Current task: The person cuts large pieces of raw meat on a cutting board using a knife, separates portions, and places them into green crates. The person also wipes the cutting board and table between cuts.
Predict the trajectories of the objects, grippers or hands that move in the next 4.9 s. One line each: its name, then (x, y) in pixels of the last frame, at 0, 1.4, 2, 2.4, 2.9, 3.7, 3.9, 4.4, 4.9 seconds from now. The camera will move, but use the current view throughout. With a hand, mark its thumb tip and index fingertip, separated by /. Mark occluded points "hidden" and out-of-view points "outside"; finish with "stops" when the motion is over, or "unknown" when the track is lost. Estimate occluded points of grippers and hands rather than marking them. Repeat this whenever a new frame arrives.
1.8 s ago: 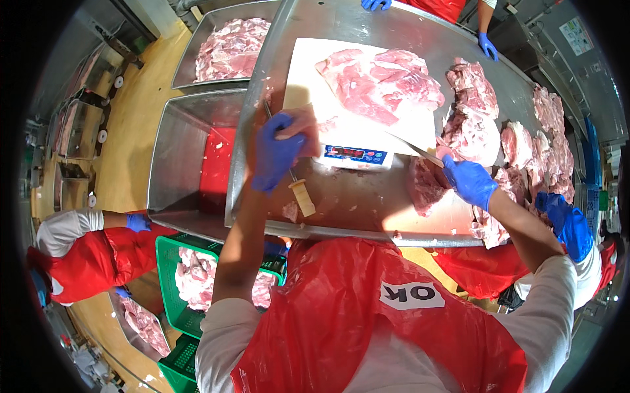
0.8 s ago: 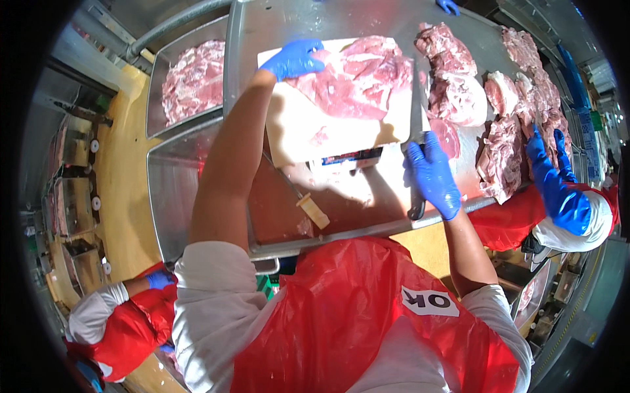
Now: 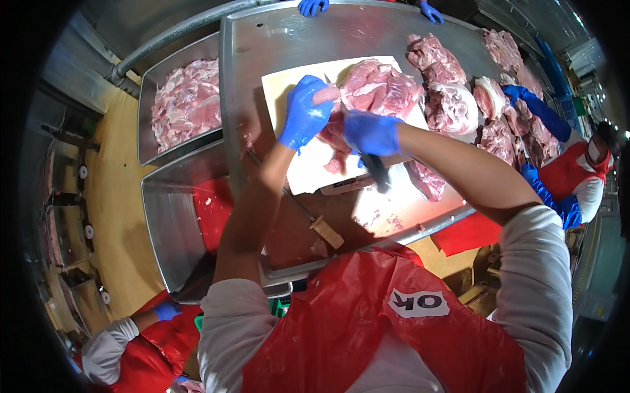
black-handled knife: (362, 152) (336, 138) (415, 179) (309, 148) (430, 161) (444, 159) (440, 160) (394, 164) (405, 62)
large piece of raw meat: (376, 95) (359, 124) (359, 124) (359, 124) (359, 124) (359, 124) (359, 124) (358, 119) (368, 108)
long slice of raw meat: (333, 123) (325, 157) (281, 173) (305, 181) (134, 115) hidden hidden hidden hidden
small meat scrap: (336, 165) (336, 165) (336, 165) (336, 165) (336, 165) (333, 185) hidden hidden hidden
left hand: (327, 99)/(334, 95) (308, 140)/(306, 123) (273, 150)/(278, 134) (284, 163)/(293, 151) (128, 71)/(114, 53) (328, 180)/(327, 175) (211, 104)/(190, 93) (354, 77)/(347, 77) (358, 157)/(336, 108)
right hand: (338, 139)/(336, 144) (357, 167)/(358, 160) (432, 191)/(430, 183) (322, 178)/(320, 172) (437, 181)/(436, 183) (445, 175)/(443, 178) (441, 177)/(439, 179) (394, 153)/(389, 147) (401, 69)/(391, 72)

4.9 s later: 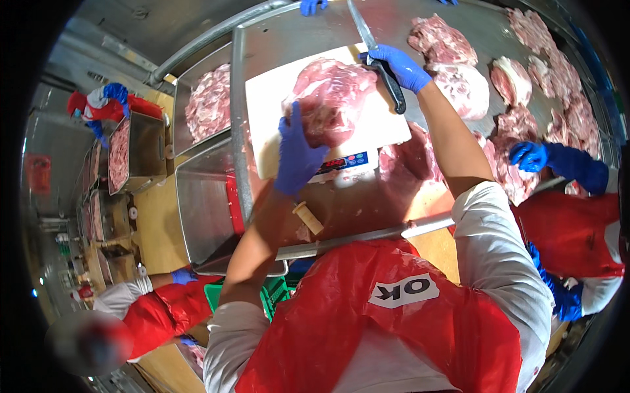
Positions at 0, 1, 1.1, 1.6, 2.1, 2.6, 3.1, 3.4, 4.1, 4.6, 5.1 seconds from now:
black-handled knife: (372, 47) (420, 83) (407, 82) (332, 102) (383, 96) (287, 110) (361, 166) (296, 118) (346, 159) (435, 151) (433, 84)
large piece of raw meat: (331, 100) (331, 99) (331, 99) (317, 97) (322, 104) (327, 99) (316, 114) (323, 105) (330, 109) stops
short strip of raw meat: hidden hidden hidden hidden hidden hidden hidden (292, 129) (280, 157) (148, 104) hidden
left hand: (322, 149)/(293, 105) (252, 127)/(248, 112) (271, 125)/(264, 108) (305, 119)/(297, 102) (281, 121)/(271, 104) (281, 128)/(282, 123) (278, 141)/(274, 142) (299, 131)/(296, 140) (276, 162)/(278, 162) (134, 119)/(137, 117) (274, 111)/(249, 107)
right hand: (367, 55)/(361, 60) (414, 85)/(406, 82) (405, 83)/(396, 81) (333, 106)/(337, 105) (379, 106)/(383, 108) (291, 129)/(299, 126) (377, 188)/(381, 180) (310, 139)/(314, 133) (367, 177)/(372, 169) (434, 174)/(437, 171) (429, 83)/(420, 85)

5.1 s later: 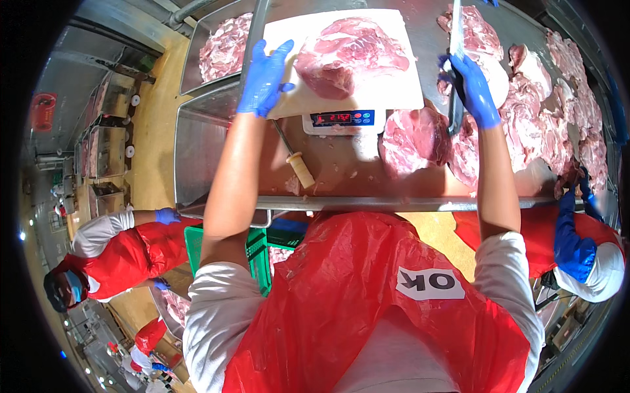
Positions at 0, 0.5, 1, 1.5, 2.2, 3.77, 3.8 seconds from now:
black-handled knife: (457, 59) (377, 24) (351, 44) (392, 44) (374, 35) (330, 28) (332, 29)
large piece of raw meat: (350, 57) (351, 56) (316, 55) (340, 61) (324, 46) (318, 61) (320, 62)
left hand: (290, 44)/(267, 42) (333, 42)/(332, 47) (302, 24)/(302, 15) (358, 102)/(317, 55) (292, 48)/(294, 25) (290, 48)/(305, 63) (291, 47)/(306, 61)
right hand: (453, 56)/(444, 57) (373, 27)/(370, 36) (347, 46)/(344, 47) (391, 42)/(387, 50) (368, 32)/(369, 39) (313, 24)/(320, 36) (315, 23)/(321, 35)

